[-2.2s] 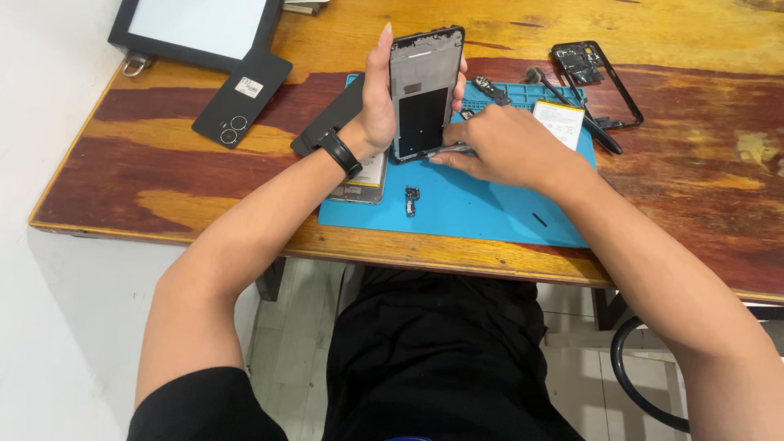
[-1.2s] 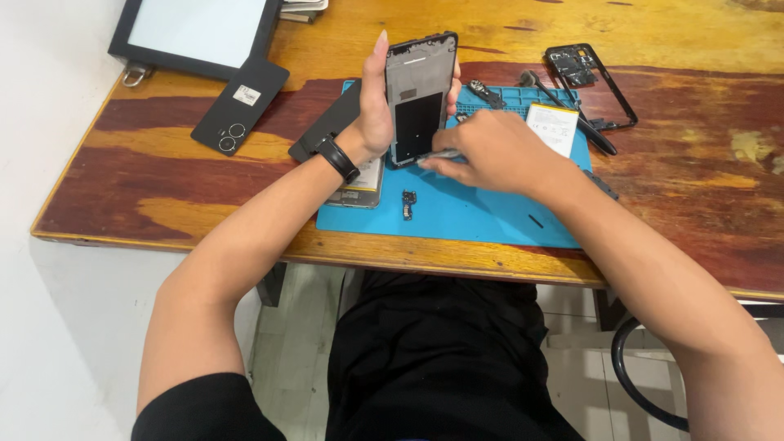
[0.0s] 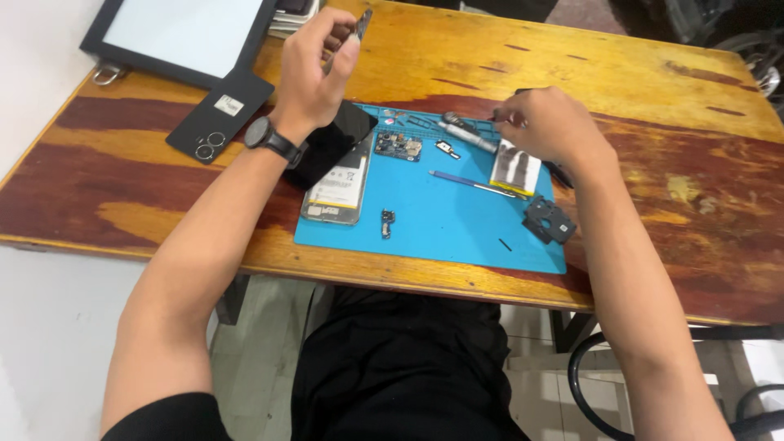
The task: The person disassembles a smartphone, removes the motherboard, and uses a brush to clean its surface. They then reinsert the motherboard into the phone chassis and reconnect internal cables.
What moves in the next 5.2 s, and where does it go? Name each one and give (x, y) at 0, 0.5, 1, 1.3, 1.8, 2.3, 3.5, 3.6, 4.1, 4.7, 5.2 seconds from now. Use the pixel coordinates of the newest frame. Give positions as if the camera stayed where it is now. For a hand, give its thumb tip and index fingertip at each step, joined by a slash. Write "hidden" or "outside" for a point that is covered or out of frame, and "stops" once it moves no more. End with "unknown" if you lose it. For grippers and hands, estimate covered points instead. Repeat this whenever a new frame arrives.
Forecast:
grey and black phone chassis: (358, 34) (352, 55) (344, 46) (358, 56) (360, 58) (349, 59) (352, 95) (353, 94) (360, 96) stops
black cleaning brush: hidden hidden (533, 142) (492, 122) (426, 168) (401, 147) (445, 168) (449, 160) (398, 155) (410, 168) (424, 159)
left hand: (355, 45)/(353, 29) (367, 59)/(360, 43) (343, 60)/(342, 1) (369, 55)/(341, 14) (374, 55)/(346, 18) (345, 53)/(331, 7) (330, 92)/(313, 74) (331, 93)/(317, 78) (340, 98)/(321, 80) stops
right hand: (503, 130)/(499, 118) (504, 126)/(509, 120) (521, 129)/(516, 125) (480, 117)/(472, 107) (420, 174)/(412, 167) (408, 155)/(396, 143) (433, 200)/(440, 172) (443, 196)/(444, 165) (418, 172)/(392, 153) (427, 176)/(410, 162) (440, 167)/(416, 153)

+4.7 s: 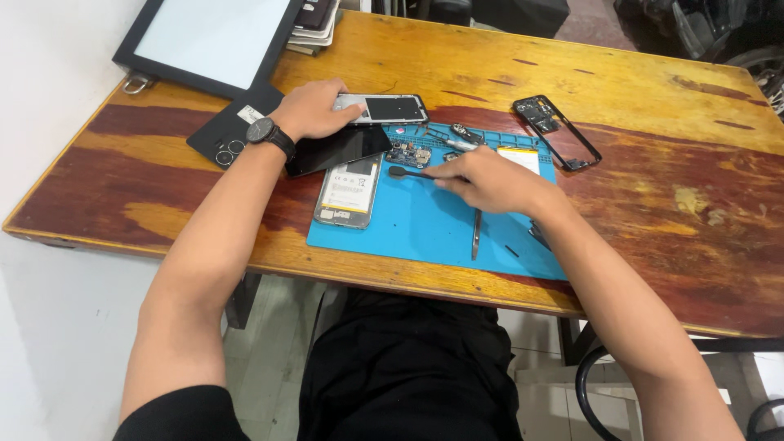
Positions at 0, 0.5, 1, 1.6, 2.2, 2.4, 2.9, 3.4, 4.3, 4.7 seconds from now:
grey and black phone chassis: (380, 109) (385, 109) (387, 109) (389, 108) (390, 108) (391, 108) (392, 108) (393, 108) (404, 108) (404, 108)
black cleaning brush: (425, 176) (437, 169) (433, 163) (447, 166) (433, 184) (440, 170) (464, 203) (467, 241) (473, 203) (459, 163)
right hand: (440, 186)/(423, 172) (452, 178)/(429, 163) (447, 174)/(419, 156) (465, 179)/(435, 166) (455, 190)/(430, 190) (454, 183)/(428, 174) (475, 201)/(491, 214) (481, 234)/(505, 233) (475, 199)/(503, 207) (468, 164)/(486, 167)

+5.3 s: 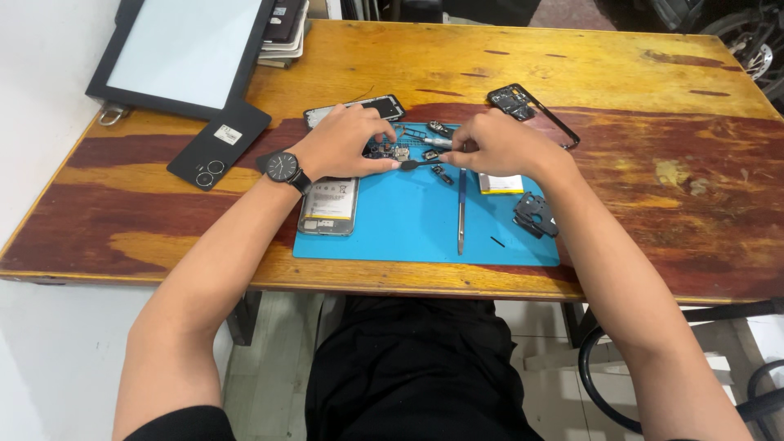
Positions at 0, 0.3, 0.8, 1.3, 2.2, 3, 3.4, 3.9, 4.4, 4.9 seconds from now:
black cleaning brush: (436, 160) (437, 161) (436, 142) (436, 140) (431, 159) (448, 148) (421, 154) (422, 155) (431, 153) (455, 149)
phone motherboard: (388, 152) (387, 152) (391, 154) (398, 145) (416, 151) (400, 157) stops
left hand: (395, 168)/(391, 144) (396, 171)/(391, 142) (403, 170)/(398, 147) (405, 150)/(399, 136) (394, 153)/(391, 146) stops
right hand: (445, 161)/(453, 154) (445, 161)/(455, 156) (449, 144)/(466, 139) (428, 172)/(440, 139) (437, 176)/(458, 162) (454, 150)/(481, 140) (430, 159)/(466, 149) (430, 161)/(463, 151) (439, 157)/(473, 147) (467, 154)/(497, 143)

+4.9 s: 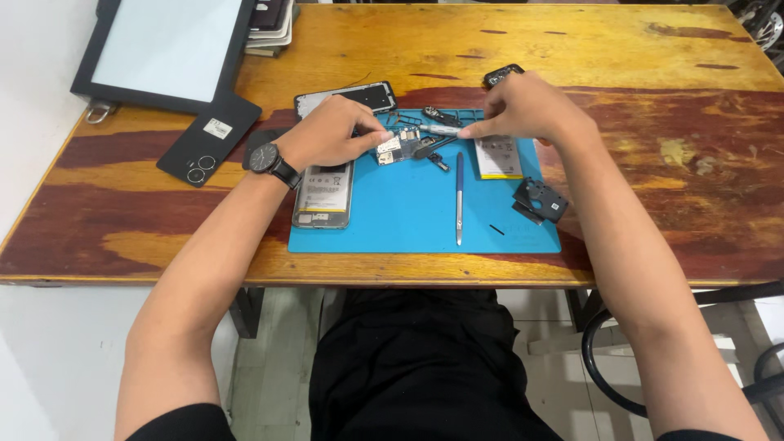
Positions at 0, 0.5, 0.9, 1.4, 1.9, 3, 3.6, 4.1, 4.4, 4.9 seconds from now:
black cleaning brush: (452, 137) (446, 135) (420, 141) (432, 122) (433, 130) (444, 133) (443, 123) (446, 119) (449, 108) (457, 81)
left hand: (387, 138)/(383, 140) (389, 137)/(381, 139) (388, 140)/(382, 143) (388, 140)/(370, 152) (389, 169)/(382, 145) (392, 172)/(395, 139) stops
right hand: (464, 142)/(495, 130) (458, 136)/(491, 117) (425, 147)/(457, 130) (440, 134)/(472, 118) (442, 131)/(478, 123) (450, 136)/(485, 125) (451, 127)/(489, 115) (455, 119)/(490, 106) (455, 106)/(491, 95) (461, 81)/(504, 82)

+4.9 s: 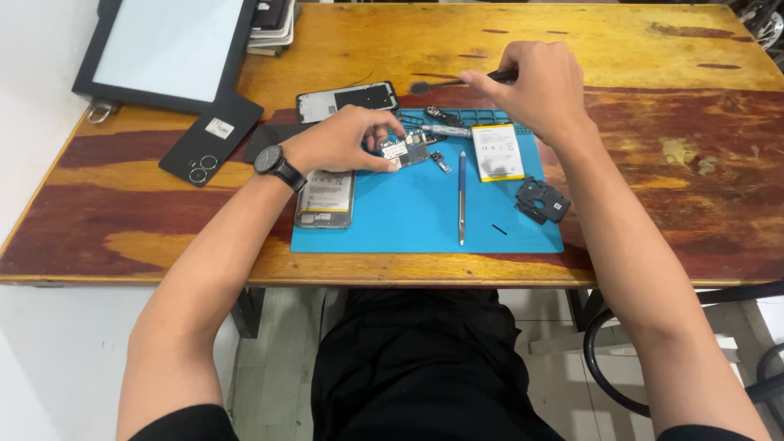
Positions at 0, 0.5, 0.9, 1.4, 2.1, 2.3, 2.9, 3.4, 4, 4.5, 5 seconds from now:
black cleaning brush: (459, 81) hidden hidden hidden (422, 117) (438, 121) (444, 143) (443, 144) (457, 147) (443, 150) hidden
phone motherboard: (407, 149) (404, 147) (404, 148) (401, 150) (390, 152) (398, 157) (405, 161) (406, 160) (407, 179) (408, 182) (393, 153)
left hand: (395, 172)/(400, 140) (394, 168)/(398, 137) (393, 168)/(397, 138) (389, 172)/(394, 140) (376, 173)/(388, 140) (385, 177)/(391, 143) (388, 179)/(404, 149) (386, 173)/(400, 151) (382, 196)/(400, 174) (387, 203)/(394, 174) (380, 175)/(379, 146)
right hand: (464, 81)/(506, 82) (330, 329)/(402, 321) (369, 370)/(382, 379) unknown

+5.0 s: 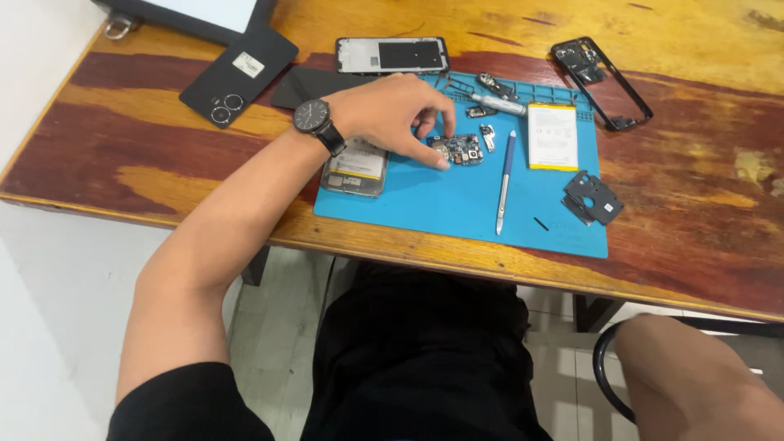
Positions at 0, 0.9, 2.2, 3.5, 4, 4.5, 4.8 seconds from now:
phone motherboard: (456, 149) (459, 181) (459, 189) (460, 186) (456, 183) stops
left hand: (439, 170)/(441, 140) (447, 199)/(444, 162) (448, 209)/(449, 175) (441, 210)/(455, 171) (440, 210)/(453, 171) (433, 217)/(453, 171) (443, 198)/(452, 168)
right hand: (541, 370)/(547, 356) (659, 313)/(638, 310) (490, 175)/(535, 187) (496, 163)/(548, 175) (487, 165)/(536, 177) (487, 167)/(534, 177) (491, 161)/(537, 172)

